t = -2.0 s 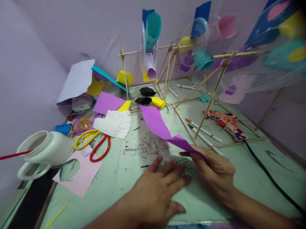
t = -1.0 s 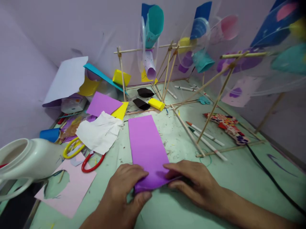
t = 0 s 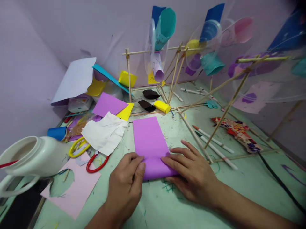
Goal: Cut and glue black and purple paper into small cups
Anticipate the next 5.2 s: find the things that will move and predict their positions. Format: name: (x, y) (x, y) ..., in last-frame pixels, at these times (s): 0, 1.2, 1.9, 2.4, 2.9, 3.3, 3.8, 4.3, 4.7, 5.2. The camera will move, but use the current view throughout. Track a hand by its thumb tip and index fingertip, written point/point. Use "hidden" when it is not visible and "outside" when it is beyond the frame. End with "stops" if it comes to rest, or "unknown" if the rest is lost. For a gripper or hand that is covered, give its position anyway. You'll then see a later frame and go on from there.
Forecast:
purple paper strip: (151, 151) (153, 141) (153, 142) (145, 137) (153, 138) (153, 144) (158, 149) (166, 149) (172, 145) (171, 143)
left hand: (142, 164)/(147, 159) (140, 145)/(138, 157) (146, 164)/(153, 142) (139, 150)/(143, 136) (148, 153)/(145, 138) (151, 162)/(150, 151) (154, 180)/(161, 163) (153, 186)/(161, 183) (148, 186)/(152, 188) (144, 187)/(150, 189)
right hand: (167, 176)/(161, 160) (163, 150)/(170, 157) (164, 156)/(169, 162) (178, 136)/(170, 134) (184, 171)/(169, 157) (179, 157)/(184, 163) (176, 153)/(178, 162) (176, 151)/(173, 154) (174, 152)/(175, 153) (176, 146)/(168, 147)

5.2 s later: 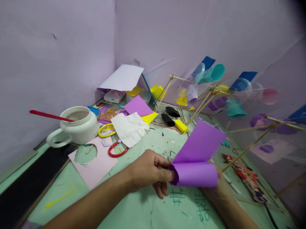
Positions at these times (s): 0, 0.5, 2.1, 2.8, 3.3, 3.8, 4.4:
purple paper strip: (197, 156) (190, 159) (139, 113) (142, 117) (136, 113) (147, 119) (164, 139)
black paper cup: (168, 120) (168, 120) (168, 120) (166, 114) (167, 113) (197, 158) (193, 181)
left hand: (175, 180)/(180, 183) (162, 178)/(171, 182) (141, 137)/(133, 137) (141, 138)/(138, 139) (138, 135)/(134, 136) (146, 144)/(144, 142) (157, 156)/(158, 158)
right hand: (196, 163)/(183, 161) (190, 171)/(186, 167) (197, 160)/(187, 163) (162, 115)/(167, 115) (166, 121)/(172, 113) (196, 169)/(186, 145) (195, 181)/(185, 156)

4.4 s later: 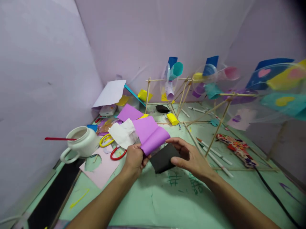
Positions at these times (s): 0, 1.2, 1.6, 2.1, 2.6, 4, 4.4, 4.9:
purple paper strip: (151, 135) (159, 139) (167, 141) (171, 141) (175, 143) (158, 136) (159, 136) (161, 134)
black paper cup: (165, 159) (178, 170) (178, 170) (178, 170) (178, 170) (158, 156) stops
left hand: (147, 150)/(149, 151) (147, 156)/(151, 158) (153, 162)/(157, 166) (161, 155)/(159, 161) (162, 154)/(161, 161) (153, 148)/(152, 158) (152, 148)/(153, 159) (158, 157)/(160, 160)
right hand: (170, 159)/(166, 144) (179, 146)/(175, 131) (169, 152)/(170, 140) (170, 153)/(172, 145) (168, 151)/(171, 146) (160, 157)/(161, 149) (162, 157)/(162, 149) (162, 152)/(165, 151)

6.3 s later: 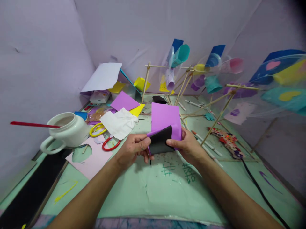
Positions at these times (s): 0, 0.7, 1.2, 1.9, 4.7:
purple paper strip: (166, 122) (160, 122) (126, 109) (160, 133) (176, 151)
black paper cup: (161, 141) (157, 143) (155, 111) stops
left hand: (154, 141)/(154, 149) (151, 143)/(151, 145) (127, 125)/(125, 126) (150, 144)/(149, 147) (144, 163)/(152, 167)
right hand: (165, 142)/(166, 128) (164, 143)/(165, 126) (163, 106)/(165, 107) (185, 128)/(181, 129) (172, 157)/(169, 147)

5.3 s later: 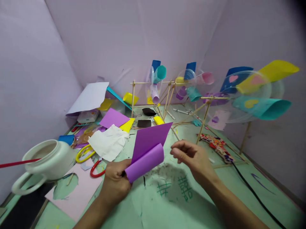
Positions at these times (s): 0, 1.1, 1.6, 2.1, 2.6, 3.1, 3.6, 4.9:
purple paper strip: (148, 151) (136, 141) (153, 152) (147, 150) (141, 149) (150, 154) (152, 155) (163, 154)
left hand: (133, 172)/(138, 177) (128, 164)/(130, 168) (141, 176)/(144, 180) unknown
right hand: (170, 149)/(171, 148) (174, 140)/(169, 150) (159, 163)/(155, 151) (183, 137)/(173, 139) (173, 152)/(164, 146) (162, 161)/(160, 163) (159, 161)/(157, 160) (163, 160)/(166, 157)

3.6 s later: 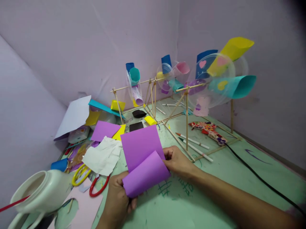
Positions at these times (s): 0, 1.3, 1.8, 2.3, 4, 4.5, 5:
purple paper strip: (144, 160) (152, 158) (154, 165) (166, 176) (132, 156) (131, 154) (146, 173)
floral hot glue gun: (208, 132) (208, 132) (208, 132) (208, 132) (206, 128) (213, 125) (210, 177)
left hand: (137, 183)/(139, 191) (137, 202)/(141, 202) (140, 202)/(145, 202) (131, 190)/(135, 177) (125, 183)/(130, 170) (125, 182)/(129, 176) (139, 185)/(146, 177)
right hand: (151, 165)/(150, 165) (155, 162)/(158, 158) unknown

